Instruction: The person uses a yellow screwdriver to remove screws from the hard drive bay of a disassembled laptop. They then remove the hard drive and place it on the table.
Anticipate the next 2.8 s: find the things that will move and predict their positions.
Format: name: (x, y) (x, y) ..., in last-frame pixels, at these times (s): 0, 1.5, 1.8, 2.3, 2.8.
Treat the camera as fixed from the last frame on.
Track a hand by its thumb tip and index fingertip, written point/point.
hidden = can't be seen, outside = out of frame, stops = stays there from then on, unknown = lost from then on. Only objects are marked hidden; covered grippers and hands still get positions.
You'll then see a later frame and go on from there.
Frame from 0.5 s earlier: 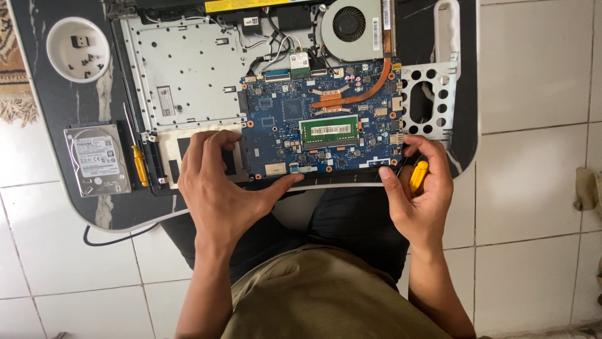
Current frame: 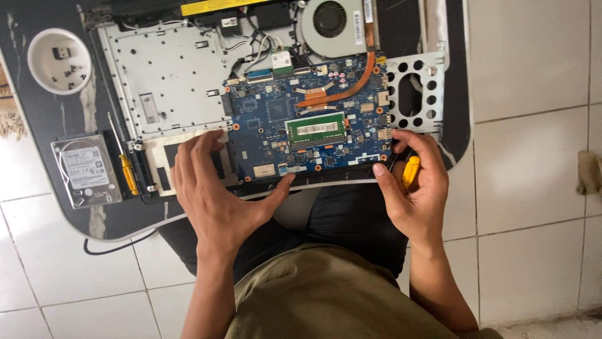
yellow-handled screwdriver: (410, 170) (514, 139) (447, 32) (432, 24) (435, 27)
left hand: (289, 168)/(222, 135) (295, 174)/(231, 141) (299, 179)/(232, 140) (298, 177)/(236, 139) (297, 178)/(238, 138)
right hand: (379, 165)/(392, 137) (528, 131)/(523, 131) (453, 22)/(452, 14) (426, 2)/(435, 7) (416, 9)/(437, 9)

